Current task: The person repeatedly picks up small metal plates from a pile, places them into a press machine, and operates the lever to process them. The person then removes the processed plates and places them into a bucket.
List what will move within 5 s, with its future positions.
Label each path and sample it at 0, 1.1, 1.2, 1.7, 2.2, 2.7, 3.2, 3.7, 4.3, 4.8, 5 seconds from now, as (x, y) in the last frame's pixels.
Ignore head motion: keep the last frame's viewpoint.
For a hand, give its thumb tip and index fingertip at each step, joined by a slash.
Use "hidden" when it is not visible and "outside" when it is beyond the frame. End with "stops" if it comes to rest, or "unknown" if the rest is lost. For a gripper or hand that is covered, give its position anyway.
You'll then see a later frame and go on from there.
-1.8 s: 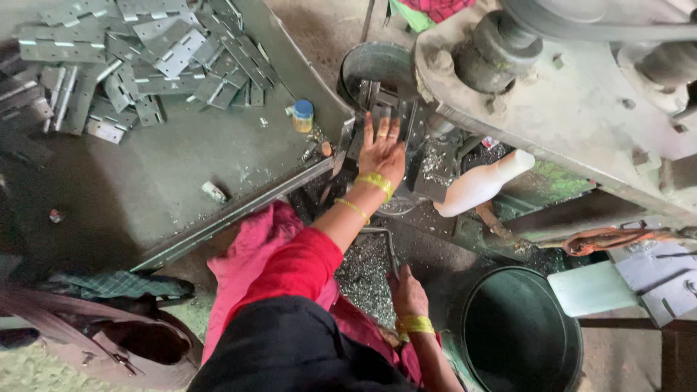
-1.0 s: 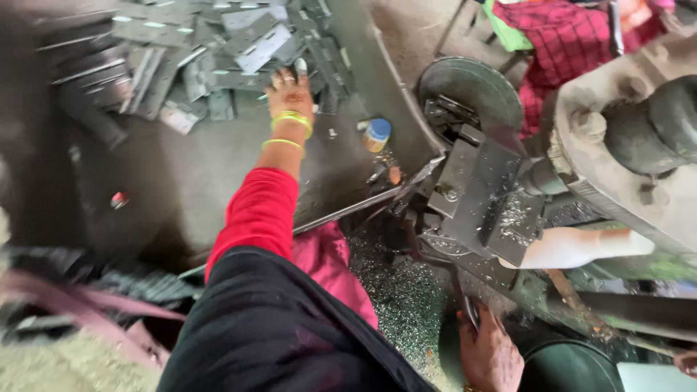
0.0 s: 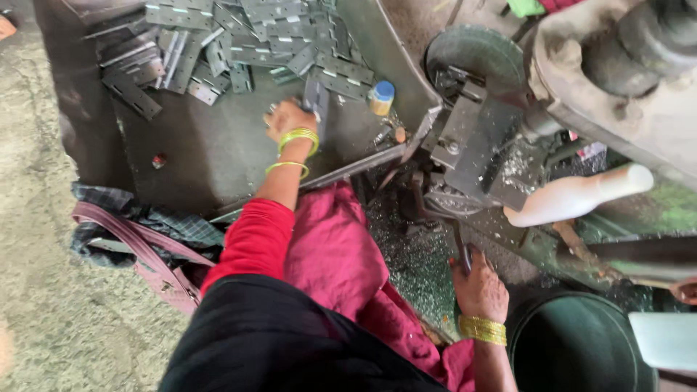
bent metal press lever: (460, 240) (456, 240) (454, 238) (447, 241) (447, 242) (447, 246) (446, 247) (452, 237) (457, 237) stops
steel hinge plate: (315, 100) (478, 163) (482, 157) (476, 154) (479, 148) (485, 149) (483, 141) (494, 119) (475, 195) (473, 163) (483, 157)
left hand: (307, 118)/(294, 110) (457, 184)/(455, 171) (460, 180)/(458, 166) (451, 183)/(455, 170) (455, 180)/(466, 164) (451, 168)/(454, 171) (452, 144)/(447, 146) (469, 146)/(467, 144) (455, 205)/(459, 190) (470, 181)/(467, 162) (461, 180)/(458, 173)
right hand: (450, 259)/(470, 245) (446, 259)/(463, 252) (448, 257)/(467, 252) (439, 265)/(451, 271) (441, 268)/(449, 270) (440, 264)/(448, 268) (440, 266)/(451, 272) (442, 269)/(453, 268) (464, 254)/(472, 247) (458, 252)/(471, 247) (448, 255)/(467, 252)

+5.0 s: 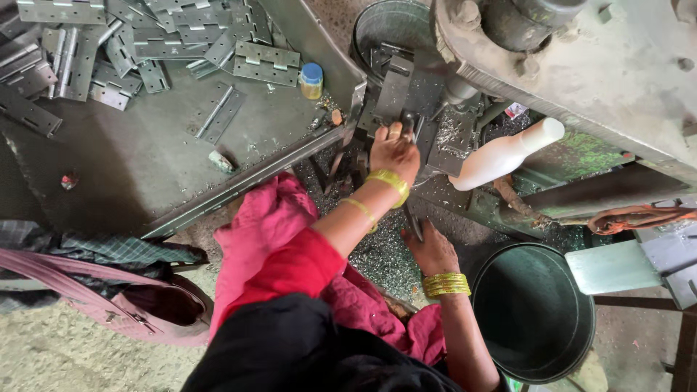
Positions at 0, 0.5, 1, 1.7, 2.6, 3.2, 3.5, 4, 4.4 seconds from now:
steel hinge plate: (419, 133) (414, 126) (418, 111) (422, 89) (429, 93) (429, 93) (429, 93) (429, 93) hidden
steel hinge plate: (216, 112) (216, 112) (216, 112) (216, 112) (226, 105) (409, 147) (409, 140) (415, 131) (418, 119)
left hand: (405, 158)/(402, 152) (401, 153)/(400, 143) (404, 141)/(404, 136) (410, 115)/(406, 101) (230, 116)/(219, 95) (408, 165)/(403, 147) (403, 163)/(399, 152) (401, 148)/(400, 129) (405, 150)/(401, 142)
right hand: (404, 232)/(421, 226) (397, 243)/(410, 246) (403, 247)/(415, 249) (397, 250)/(408, 252) (408, 238)/(421, 239) (405, 241)/(423, 235) (407, 243)/(425, 240) (404, 248)/(418, 248) (401, 251)/(415, 252)

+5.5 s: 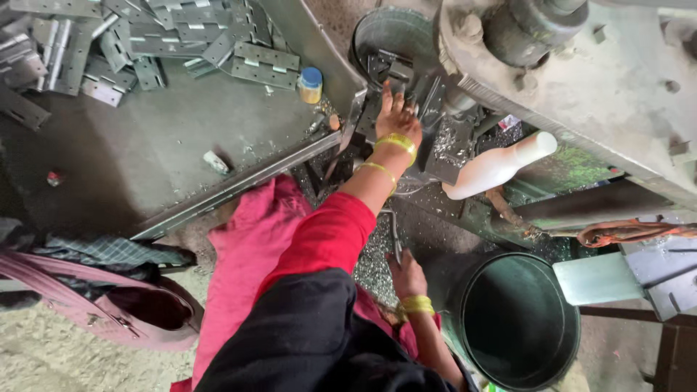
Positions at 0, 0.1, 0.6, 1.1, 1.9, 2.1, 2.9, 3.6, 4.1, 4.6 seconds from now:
bent metal press lever: (393, 232) (395, 230) (402, 232) (395, 232) (396, 229) (395, 229) (397, 238) (402, 232) stops
steel hinge plate: (428, 98) (416, 112) (420, 144) (410, 137) (414, 122) (422, 112) (430, 103) (421, 110) stops
steel hinge plate: (265, 66) (265, 66) (265, 66) (265, 66) (265, 66) (265, 66) (265, 66) (286, 110) (318, 154) (403, 155)
left hand: (409, 135)/(411, 118) (405, 152)/(405, 125) (415, 157)/(419, 144) (398, 156)/(397, 149) (399, 147)/(399, 121) (401, 138)/(400, 113) (406, 121)/(400, 99) (278, 110)/(280, 108) (300, 150)/(301, 130) (387, 175)/(387, 164)
right hand: (390, 257)/(401, 256) (395, 252)/(407, 249) (397, 245)/(409, 241) (390, 251)/(401, 250) (388, 253)/(401, 254) (391, 252)/(403, 253) (389, 257)/(399, 257) unknown

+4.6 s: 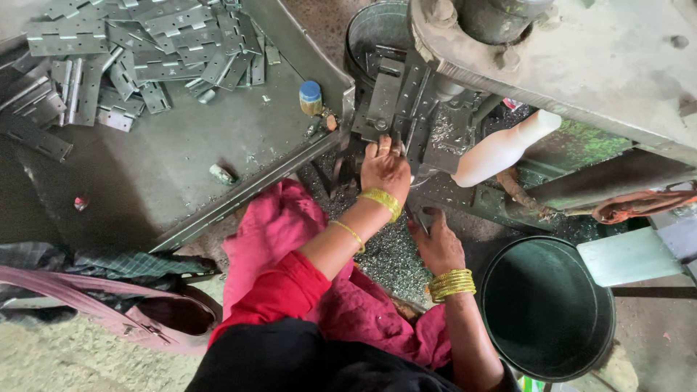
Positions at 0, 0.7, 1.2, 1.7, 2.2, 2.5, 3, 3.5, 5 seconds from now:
bent metal press lever: (415, 218) (407, 221) (409, 219) (401, 220) (405, 224) (423, 234) (423, 234) (407, 220) (400, 229)
steel hinge plate: (405, 142) (407, 129) (412, 118) (415, 94) (429, 78) (412, 137) (426, 111) (415, 131) (415, 108)
left hand: (398, 166)/(397, 154) (401, 152)/(404, 129) (403, 140)/(402, 125) (410, 124)/(412, 102) (421, 101)/(420, 74) (408, 168)/(408, 148) (448, 135)/(444, 132) (415, 141)/(411, 137) (414, 129)/(414, 127)
right hand: (413, 223)/(431, 211) (406, 239)/(418, 243) (404, 245)/(414, 250) (407, 240)/(419, 236) (401, 244)/(413, 249) (445, 214)/(459, 208) (446, 215)/(466, 208) (420, 236)/(428, 231) (406, 245)/(418, 248)

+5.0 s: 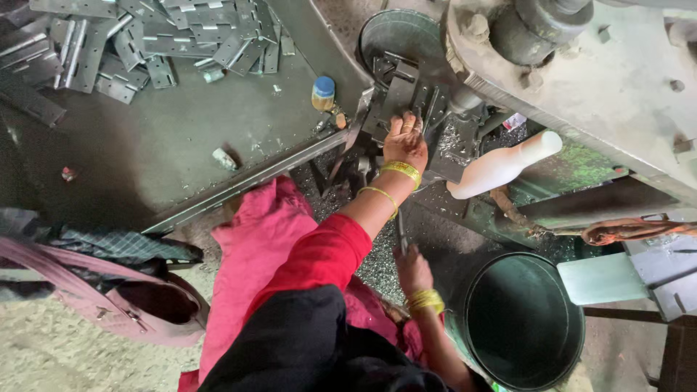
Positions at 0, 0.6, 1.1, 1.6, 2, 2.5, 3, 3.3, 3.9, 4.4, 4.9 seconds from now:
bent metal press lever: (400, 229) (401, 229) (404, 231) (404, 228) (399, 210) (399, 185) (408, 199) (413, 208) (422, 224) (417, 219) (407, 226)
steel hinge plate: hidden hidden hidden hidden (274, 68) (280, 98) (365, 205) (401, 190) (384, 83) (421, 144) (420, 134)
left hand: (420, 131)/(419, 130) (417, 142)/(417, 124) (425, 120)/(425, 112) (418, 111)/(420, 85) (258, 71)/(249, 49) (281, 130)/(266, 113) (349, 188)/(349, 183) (387, 191)/(391, 173) (380, 125)/(403, 101) (404, 165)/(411, 144) (406, 146)/(403, 138)
right hand: (399, 245)/(410, 248) (400, 244)/(411, 249) (399, 252)/(410, 255) (406, 252)/(420, 251) (423, 237)/(430, 233) (416, 217)/(422, 217) (403, 207)/(403, 196) (427, 206)/(433, 186) (410, 240)/(425, 220) (409, 240)/(423, 223) (402, 244)/(414, 246)

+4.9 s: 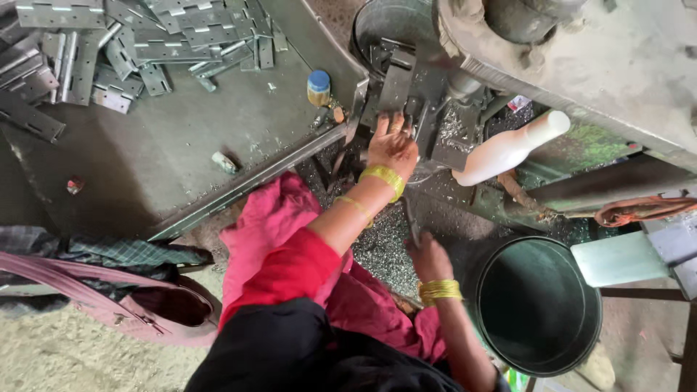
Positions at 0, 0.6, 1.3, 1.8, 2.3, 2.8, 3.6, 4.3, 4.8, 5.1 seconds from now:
bent metal press lever: (411, 218) (404, 220) (410, 219) (424, 223) (416, 211) (406, 217) (404, 216) (406, 223) (433, 220) (433, 220)
steel hinge plate: (420, 122) (431, 96) (429, 94) (440, 115) (425, 120) (420, 122) (424, 106) (438, 84) (427, 98) (427, 98)
steel hinge plate: hidden hidden hidden hidden hidden hidden hidden hidden (168, 46) (197, 67)
left hand: (406, 135)/(403, 127) (418, 124)/(415, 103) (414, 117)/(418, 99) (450, 130)/(446, 126) (412, 130)/(412, 110) (399, 136)/(402, 112) (403, 128)/(405, 100) (411, 103)/(410, 79) (209, 70)/(199, 52) (205, 87)/(204, 83)
right hand: (408, 235)/(421, 237) (406, 241)/(416, 242) (418, 240)/(431, 233) (434, 220)/(438, 211) (415, 225)/(427, 217) (407, 237)/(418, 240) (402, 238)/(413, 241) (401, 237)/(409, 239) (475, 225)/(490, 213) (472, 206)/(486, 199)

